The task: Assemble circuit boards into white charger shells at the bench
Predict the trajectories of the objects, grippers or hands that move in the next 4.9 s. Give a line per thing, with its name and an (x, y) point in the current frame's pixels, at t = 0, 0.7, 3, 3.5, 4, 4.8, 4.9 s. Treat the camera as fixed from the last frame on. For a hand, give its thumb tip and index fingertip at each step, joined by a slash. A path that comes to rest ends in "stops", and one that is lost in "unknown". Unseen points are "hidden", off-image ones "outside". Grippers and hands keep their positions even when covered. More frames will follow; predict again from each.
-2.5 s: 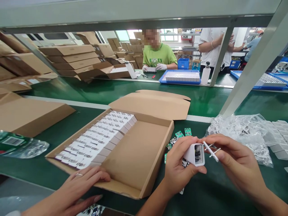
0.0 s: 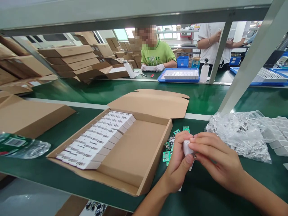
white charger shell with board: (187, 148) (195, 177) (136, 119) stops
white pronged plug cap: (193, 149) (204, 179) hidden hidden hidden hidden hidden
white charger shell: hidden hidden hidden hidden outside (181, 159) (187, 145)
charger circuit board: hidden hidden hidden hidden hidden (187, 127) (204, 117)
left hand: (189, 155)/(194, 140) (199, 191)/(206, 168) unknown
right hand: (198, 154)/(187, 149) (200, 183)/(186, 165) (233, 122)/(234, 121) (251, 123)/(246, 116) outside (191, 129)/(186, 120) (209, 118)/(199, 108)

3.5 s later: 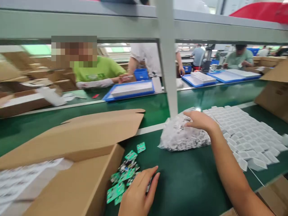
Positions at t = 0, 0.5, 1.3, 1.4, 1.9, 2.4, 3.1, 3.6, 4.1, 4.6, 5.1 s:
white charger shell: hidden (229, 150) (110, 194) (108, 176) (118, 175) (87, 189) (68, 200) (71, 199) (64, 200) (70, 194) (56, 205)
charger circuit board: hidden hidden (134, 148) (139, 133) (122, 149) (100, 177) (106, 189) (105, 188) (104, 188) (105, 183) (107, 188)
left hand: (156, 177)/(158, 168) (160, 189)/(166, 181) (114, 194)/(113, 187) (111, 182)/(109, 175) (97, 184)/(123, 170) (62, 193)/(95, 174) (43, 211)/(84, 183) (48, 209)/(86, 182) (42, 208)/(84, 181) (60, 197)/(82, 177) (35, 209)/(72, 185)
right hand: (189, 122)/(187, 116) (230, 151)/(231, 155) (138, 148)/(133, 139) (140, 133)/(135, 126) (124, 159)/(116, 144) (104, 187)/(95, 175) (126, 194)/(87, 202) (119, 194)/(92, 195) (121, 192)/(88, 193) (126, 190)/(86, 195) (127, 193)/(83, 199)

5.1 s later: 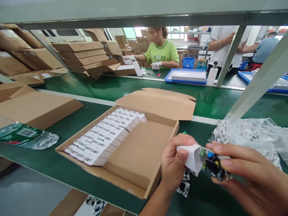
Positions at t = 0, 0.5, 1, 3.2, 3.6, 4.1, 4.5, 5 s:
white charger shell: (190, 157) (190, 160) (189, 158) (205, 144) (202, 138) (205, 140) (208, 141) (207, 142)
charger circuit board: (214, 164) (210, 166) (211, 162) (205, 144) (202, 134) (206, 137) (208, 139) (208, 138)
white pronged plug cap: hidden hidden hidden hidden hidden hidden (269, 122) (218, 143)
left hand: (180, 152)/(194, 146) (183, 157)/(196, 150) (182, 155)/(195, 148) (214, 152)/(204, 135) (208, 139)/(204, 133) (213, 141)/(206, 135) (215, 146)/(206, 135) (213, 146)/(211, 139)
right hand: (222, 177)/(216, 168) (220, 178)/(211, 167) (217, 170)/(211, 162) unknown

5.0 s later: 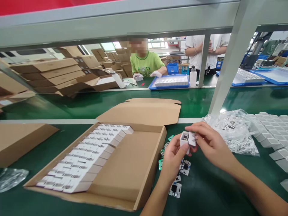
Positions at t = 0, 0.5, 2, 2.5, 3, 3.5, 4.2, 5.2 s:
white charger shell: (185, 140) (181, 138) (178, 138) (175, 138) (171, 138) (176, 143) (177, 154) (180, 141)
white pronged plug cap: (192, 139) (189, 135) (198, 126) (193, 143) (199, 145) (206, 147) (222, 145) (187, 143)
left hand: (188, 142)/(190, 136) (176, 134)/(188, 135) (167, 134)/(187, 136) (167, 132)/(183, 134) (164, 137)/(180, 133) (164, 142)/(184, 140) (163, 151)/(189, 154) (179, 143)/(180, 137)
right hand: (195, 135)/(185, 134) (188, 136)/(179, 132) (195, 123)/(194, 122) (193, 143)/(181, 146) (194, 145)/(191, 150) (199, 142)/(196, 144) (210, 139)/(207, 139) (187, 138)/(183, 142)

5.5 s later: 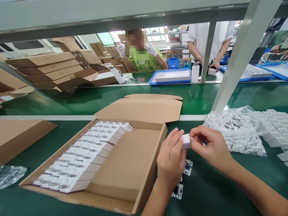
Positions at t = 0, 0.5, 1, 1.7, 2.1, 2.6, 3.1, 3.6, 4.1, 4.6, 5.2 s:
white charger shell: (185, 142) (185, 141) (195, 143) (222, 153) (218, 150) (218, 158) (220, 167) (195, 143) (187, 135) (205, 156) (205, 158)
charger circuit board: hidden hidden hidden hidden (221, 153) hidden hidden hidden hidden (215, 155) hidden
white pronged plug cap: (192, 140) (205, 146) (205, 146) (205, 146) (205, 146) (205, 146) (205, 146) (205, 146) (203, 143) (224, 154) (222, 154)
left hand: (182, 144)/(186, 140) (185, 142)/(187, 133) (205, 151)/(195, 131) (208, 148)/(207, 144) (215, 159)/(217, 158) (229, 181)/(223, 150) (229, 179)/(235, 163) (205, 150)/(199, 136) (193, 140)/(186, 132) (217, 166)/(215, 149) (216, 164)/(220, 146)

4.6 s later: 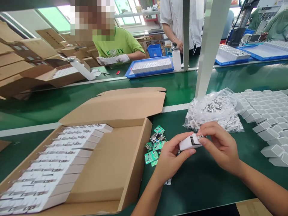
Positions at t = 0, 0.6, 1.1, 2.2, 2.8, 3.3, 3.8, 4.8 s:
white charger shell: (189, 142) (188, 144) (189, 144) (195, 153) (112, 144) (105, 130) stops
white pronged plug cap: (198, 139) (197, 138) (196, 140) (190, 165) hidden hidden hidden hidden
white charger shell: hidden hidden hidden hidden hidden hidden (268, 152) (135, 144)
left hand: (196, 150)/(194, 135) (195, 149)/(195, 131) (195, 151)/(196, 134) (196, 161)/(188, 149) (104, 157)/(103, 150) unknown
right hand: (200, 139)/(197, 140) (199, 137)/(197, 140) (199, 138)/(198, 142) (198, 158)/(191, 152) (182, 184)/(169, 179) (213, 143)/(208, 140) (281, 155)/(267, 149) (158, 145)/(156, 144)

